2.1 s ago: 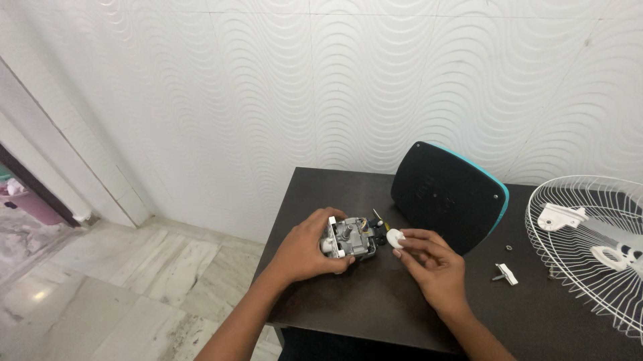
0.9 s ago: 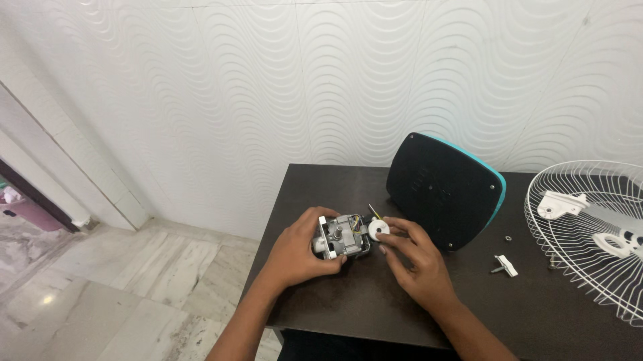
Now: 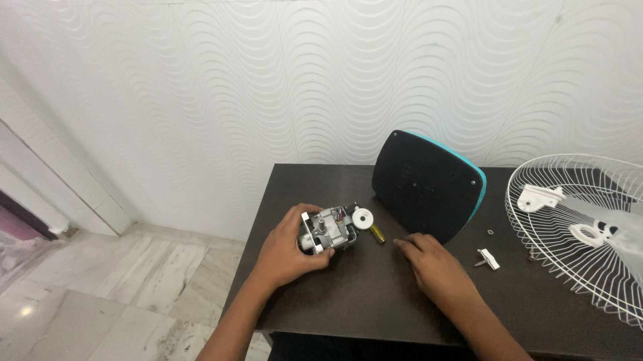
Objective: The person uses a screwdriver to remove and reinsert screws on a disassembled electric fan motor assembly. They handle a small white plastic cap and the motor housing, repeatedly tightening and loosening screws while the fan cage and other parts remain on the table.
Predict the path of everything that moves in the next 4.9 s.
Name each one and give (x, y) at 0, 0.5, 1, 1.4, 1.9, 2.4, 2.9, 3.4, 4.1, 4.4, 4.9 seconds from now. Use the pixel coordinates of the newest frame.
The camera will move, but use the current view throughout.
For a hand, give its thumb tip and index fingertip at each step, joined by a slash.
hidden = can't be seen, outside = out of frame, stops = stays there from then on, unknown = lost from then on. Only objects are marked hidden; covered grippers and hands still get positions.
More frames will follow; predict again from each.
small metal screw: (404, 244) (399, 246) (398, 249) (395, 241) (377, 220) (364, 218) (368, 223) stops
left hand: (330, 255)/(319, 215) (332, 255)/(319, 213) (334, 257)/(308, 203) (333, 251)/(313, 206) (333, 250)/(311, 205) (334, 247)/(310, 203) (336, 249)/(312, 206) (337, 251)/(315, 207) (339, 254)/(319, 209) stops
right hand: (411, 257)/(400, 242) (398, 256)/(392, 243) (399, 252)/(396, 247) (397, 246)/(396, 239) (381, 225)/(377, 216) (371, 226)/(368, 215) (375, 230)/(373, 221) (373, 231)/(370, 221) (371, 230)/(373, 227) stops

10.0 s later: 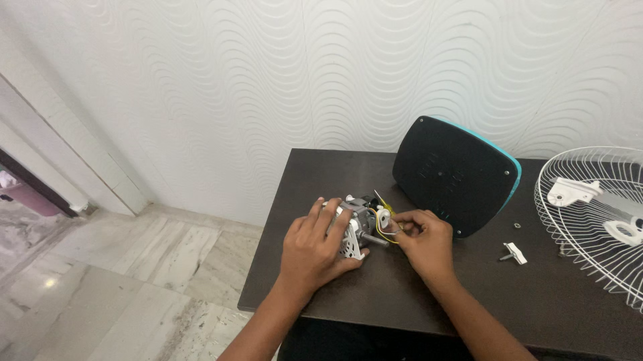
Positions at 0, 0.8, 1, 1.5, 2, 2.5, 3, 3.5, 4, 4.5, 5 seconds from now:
left hand: (365, 254)/(345, 209) (358, 244)/(333, 205) (360, 245)/(333, 205) (354, 243)/(329, 206) (352, 238)/(329, 203) (351, 238)/(329, 204) (355, 239)/(327, 203) (359, 245)/(329, 206) (362, 247)/(333, 207) stops
right hand: (391, 227)/(393, 216) (399, 217)/(396, 206) (400, 217)/(395, 208) (388, 218)/(389, 211) (391, 225)/(388, 214) stops

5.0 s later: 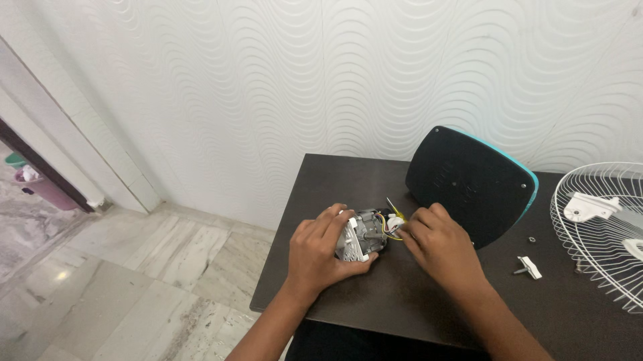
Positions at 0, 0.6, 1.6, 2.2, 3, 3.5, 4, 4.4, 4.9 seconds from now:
metal fan motor assembly: (361, 234) (359, 231) (357, 225) (363, 213) stops
yellow-handled screwdriver: (399, 214) (405, 222) (439, 221) (449, 222) (443, 225) (443, 226) (436, 233) (423, 230) (422, 234)
left hand: (375, 255)/(349, 213) (371, 250)/(345, 212) (366, 246)/(347, 206) (366, 234)/(356, 193) (369, 237)/(357, 194) (369, 238)/(357, 194) (372, 245)/(362, 203) (368, 243)/(361, 201) (368, 242)/(361, 203)
right hand: (401, 235)/(407, 229) (414, 232)/(417, 218) (431, 226)/(433, 209) (436, 224)/(441, 216) (431, 226)/(434, 218) (430, 226)/(432, 218) (422, 230)/(431, 230) (417, 234)/(434, 243) (416, 240)/(427, 233)

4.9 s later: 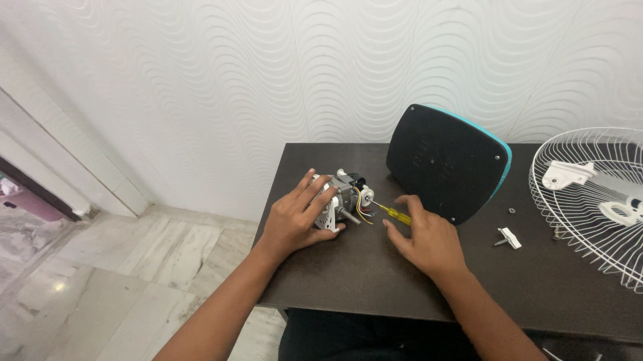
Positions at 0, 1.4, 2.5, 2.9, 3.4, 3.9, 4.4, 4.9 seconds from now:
left hand: (343, 225)/(333, 187) (341, 226)/(331, 186) (339, 229)/(331, 192) (341, 230)/(332, 194) (339, 230)/(332, 197) (345, 213)/(339, 180) (362, 212)/(355, 179) (347, 210)/(362, 179)

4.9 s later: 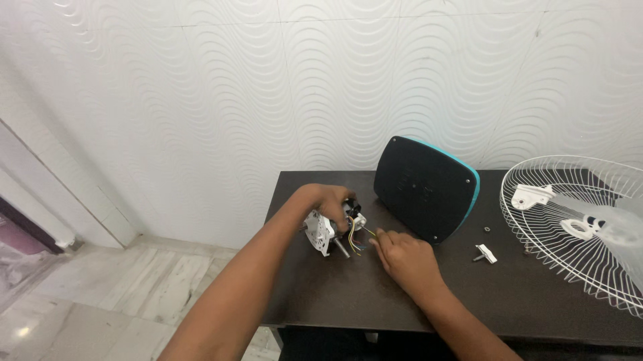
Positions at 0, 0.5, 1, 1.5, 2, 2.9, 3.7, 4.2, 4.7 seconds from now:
yellow-handled screwdriver: (375, 235) (373, 235) (376, 232) (373, 234) (374, 232) (372, 234) (374, 233) (371, 236) (397, 256)
left hand: (341, 232)/(354, 204) (341, 233)/(354, 202) (339, 231)/(352, 204) (340, 230)/(354, 206) (339, 230)/(352, 203) (341, 232)/(353, 205) (342, 235)/(353, 207) (342, 232)/(352, 205) (342, 225)/(342, 195)
right hand: (374, 244)/(380, 233) (375, 237)/(383, 250) (379, 242)/(382, 234) (375, 236)/(376, 236) (375, 233)/(375, 237) (372, 237)/(374, 237) (373, 233)/(374, 239) (371, 238)/(372, 233) (393, 262)/(395, 252)

